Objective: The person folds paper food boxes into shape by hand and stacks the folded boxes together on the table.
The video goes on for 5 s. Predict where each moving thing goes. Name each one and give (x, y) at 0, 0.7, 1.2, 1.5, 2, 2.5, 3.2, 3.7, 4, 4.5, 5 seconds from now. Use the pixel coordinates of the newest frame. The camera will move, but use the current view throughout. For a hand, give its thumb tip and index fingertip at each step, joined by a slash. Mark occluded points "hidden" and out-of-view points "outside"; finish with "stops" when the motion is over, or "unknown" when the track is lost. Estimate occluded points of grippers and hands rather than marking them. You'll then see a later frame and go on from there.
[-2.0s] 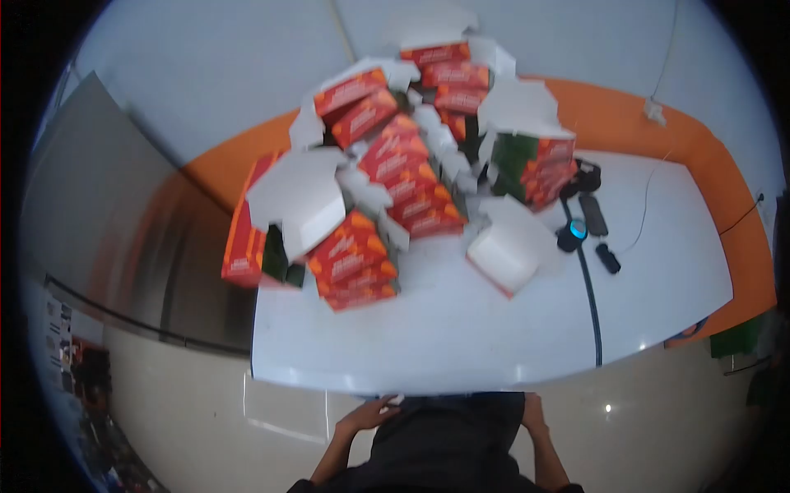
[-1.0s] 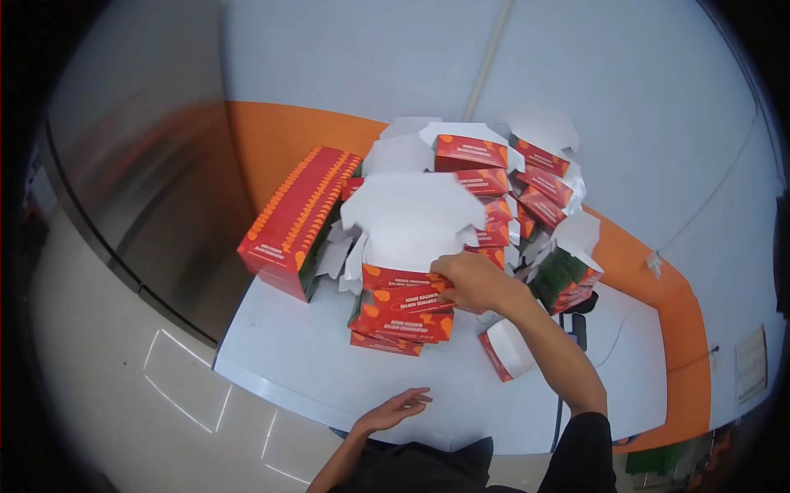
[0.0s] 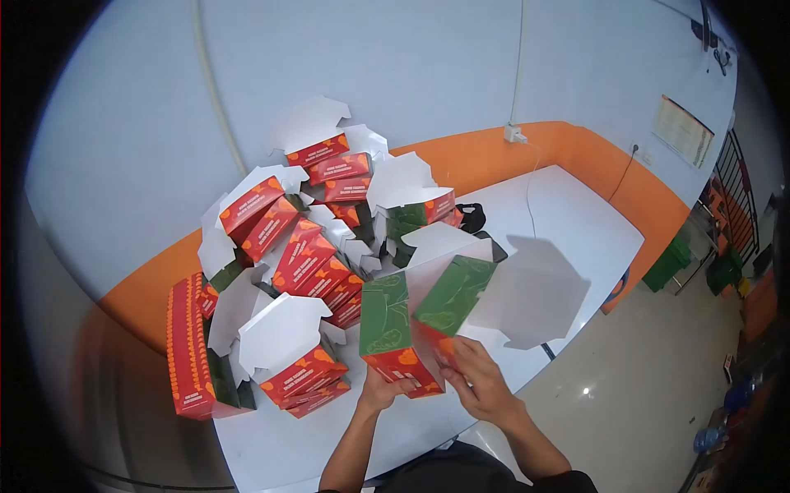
red and green paper food box: (467, 308) (484, 341) (555, 480) (555, 480) (555, 480) (555, 480) (537, 477) (561, 458) outside (404, 436) (358, 377)
red and green paper food box: (395, 339) (411, 335) (380, 378) (405, 402) (564, 449) (525, 479) (485, 492) outside outside (394, 471) (360, 420)
left hand: (410, 385)/(396, 341) (412, 361)/(420, 331) (366, 382)/(373, 372) (394, 394)/(404, 386) (568, 436)/(565, 439) (528, 457)/(522, 458) (491, 475)/(478, 476) outside/(470, 488) outside (367, 471)/(369, 451) (354, 431)/(341, 406)
right hand: (444, 376)/(438, 345) (528, 350)/(518, 320) (578, 324)/(582, 319) (537, 452)/(551, 458) (569, 476)/(598, 456) outside/(544, 481) (527, 479)/(527, 479) (561, 482)/(555, 471) outside (440, 473)/(428, 455) (388, 410)/(375, 396)

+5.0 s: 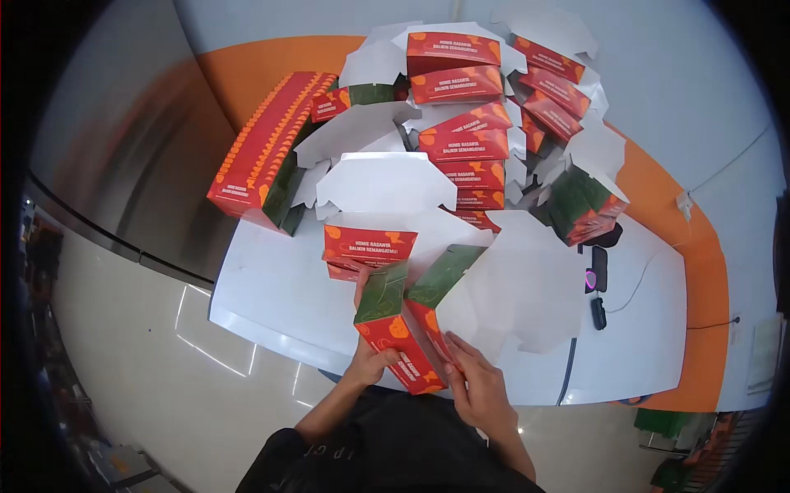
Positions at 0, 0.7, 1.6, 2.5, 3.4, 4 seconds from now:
red and green paper food box: (447, 308) (473, 324) (500, 371) (459, 351) (455, 328) (469, 320)
red and green paper food box: (395, 335) (431, 331) (453, 367) (423, 356) (422, 332) (448, 339)
left hand: (391, 353)/(391, 310) (438, 354)/(416, 283) (476, 407)/(440, 321) (416, 319)/(432, 316) (439, 356)/(441, 343) (439, 347)/(418, 327)
right hand: (449, 365)/(450, 342) (474, 381)/(460, 354) (513, 342)/(521, 338) (510, 372)/(490, 350) (494, 375)/(486, 369) (489, 379)/(496, 349)

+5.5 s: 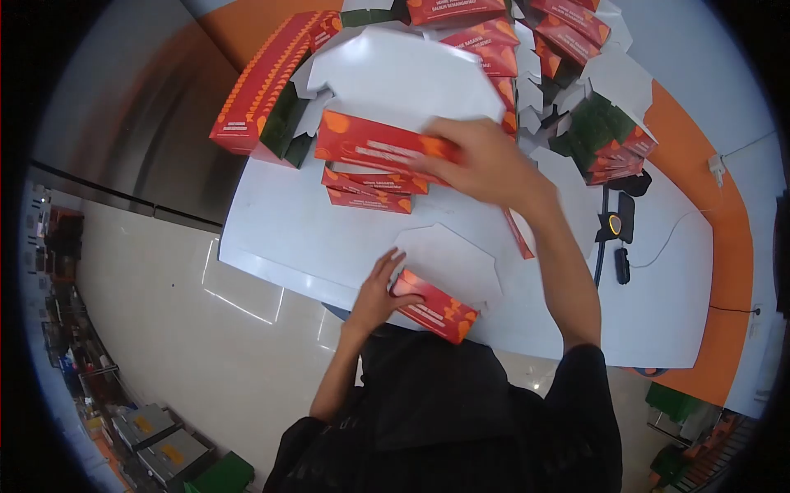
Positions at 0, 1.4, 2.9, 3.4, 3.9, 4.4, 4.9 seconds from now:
red and green paper food box: (441, 296) (465, 312) (425, 273) (437, 277) (430, 277) (433, 286) (439, 288)
red and green paper food box: (432, 312) (457, 320) (409, 282) (419, 281) (411, 279) (414, 286) (424, 289)
red and green paper food box: (389, 129) (486, 296) (443, 276) (452, 278) (446, 277) (447, 288) (438, 287)
left hand: (421, 301)/(396, 252) (459, 276)/(468, 240) (434, 273)/(420, 241) (432, 269)/(424, 238) (433, 273)/(421, 242) (434, 276)/(424, 245) (440, 265)/(430, 236)
right hand: (419, 174)/(427, 151) (515, 319)/(498, 303) (448, 280)/(446, 272) (464, 253)/(459, 237) (449, 242)/(439, 235) (437, 245)/(425, 226) (470, 310)/(466, 304)

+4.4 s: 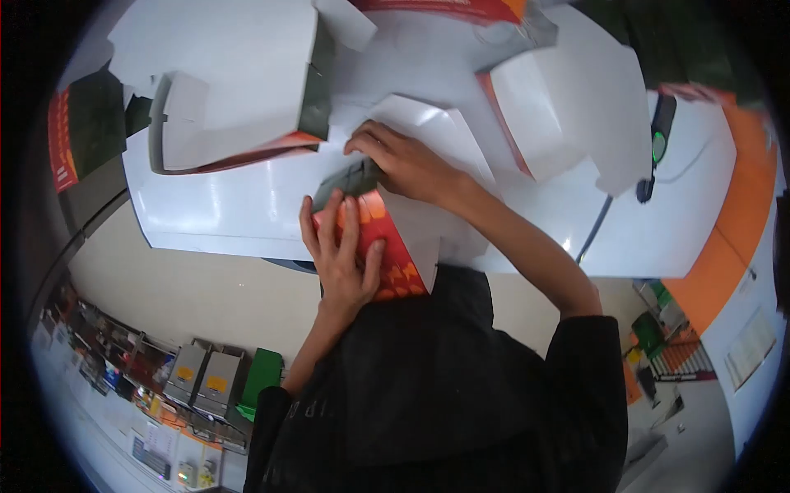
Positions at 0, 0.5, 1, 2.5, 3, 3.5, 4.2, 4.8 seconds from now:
red and green paper food box: (380, 244) (387, 265) (386, 267) (400, 268) (405, 263) (401, 268) (396, 259) (398, 285)
red and green paper food box: (354, 249) (367, 275) (369, 277) (398, 291) (401, 286) (401, 292) (395, 282) (397, 306)
red and green paper food box: (402, 234) (403, 241) (397, 239) (402, 250) (405, 244) (402, 248) (397, 240) (399, 268)
left hand: (378, 239)/(351, 200) (382, 236)/(354, 197) (381, 236)/(352, 198) (324, 240)/(346, 239) (340, 241)/(347, 230) (331, 252)/(348, 238) (342, 235)/(334, 236) (350, 263)/(353, 245)
right hand: (380, 169)/(353, 151) (440, 248)/(434, 244) (415, 260)/(410, 245) (463, 279)/(456, 240) (473, 239)/(459, 243) (468, 240)/(457, 231) (455, 234)/(447, 238) (447, 263)/(439, 247)

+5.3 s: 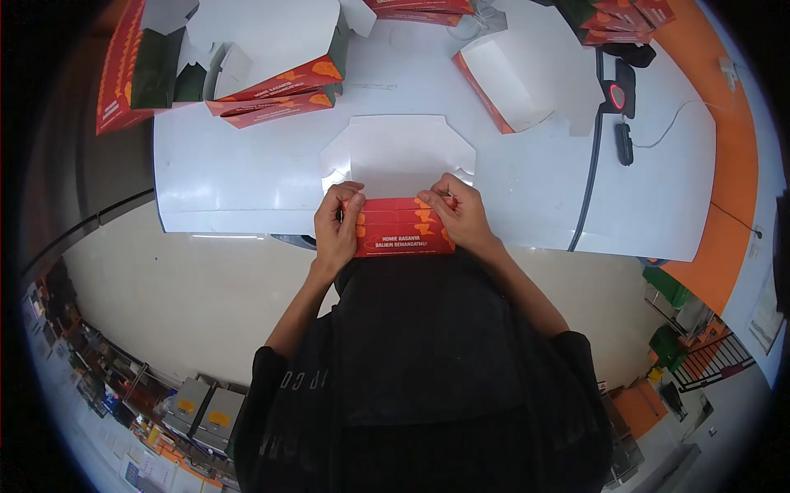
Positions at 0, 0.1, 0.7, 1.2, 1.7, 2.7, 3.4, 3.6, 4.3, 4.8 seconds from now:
red and green paper food box: (400, 217) (400, 217) (372, 183) (368, 189) (388, 187) (383, 180) (399, 167) (403, 171) (408, 196) (417, 196)
red and green paper food box: (400, 242) (400, 241) (348, 196) (341, 197) (362, 194) (355, 183) (375, 167) (380, 170) (399, 199) (407, 217)
red and green paper food box: (399, 198) (399, 198) (394, 172) (391, 181) (405, 183) (397, 179) (406, 169) (409, 172) (406, 191) (418, 182)
red and green paper food box: (275, 58) (275, 58) (275, 58) (267, 15) (445, 181) (414, 176) (404, 180) (408, 182) (388, 175) (411, 156)
left hand: (358, 195)/(356, 202) (359, 195)/(356, 199) (411, 200)/(375, 150) (402, 208)/(375, 149) (397, 166)/(378, 121) (398, 162)/(384, 118) (406, 159)/(381, 116) (405, 158)/(382, 116) (408, 160)/(393, 118) (384, 166)/(367, 126)
right hand: (421, 195)/(433, 198) (423, 192)/(434, 199) (381, 123)/(382, 101) (305, 18)/(307, 5) (452, 194)/(456, 188) (434, 132)/(436, 106) (396, 125)/(389, 107) (416, 139)/(415, 104) (413, 225)/(408, 218) (465, 203)/(459, 183)

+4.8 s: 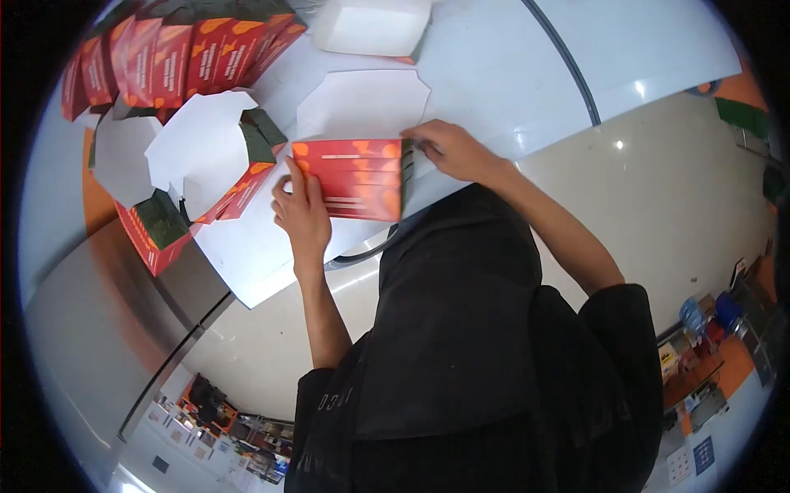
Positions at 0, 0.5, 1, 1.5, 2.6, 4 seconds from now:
red and green paper food box: (349, 182) (376, 181) (374, 180) (372, 179) (334, 163) (325, 165)
red and green paper food box: (348, 206) (388, 202) (384, 200) (385, 202) (319, 182) (309, 178)
red and green paper food box: (349, 169) (368, 169) (366, 169) (366, 167) (342, 153) (337, 155)
red and green paper food box: (370, 27) (370, 27) (370, 27) (365, 20) (373, 109) (377, 134)
left hand: (313, 178)/(285, 161) (314, 192)/(325, 167) (313, 192)/(329, 176) (362, 199)/(304, 183) (353, 135)/(309, 114) (353, 126)/(320, 103)
right hand: (418, 153)/(400, 139) (396, 138)/(386, 115) (398, 136)/(390, 119) (382, 66)/(377, 55) (370, 131)/(372, 127) (346, 103)/(325, 86)

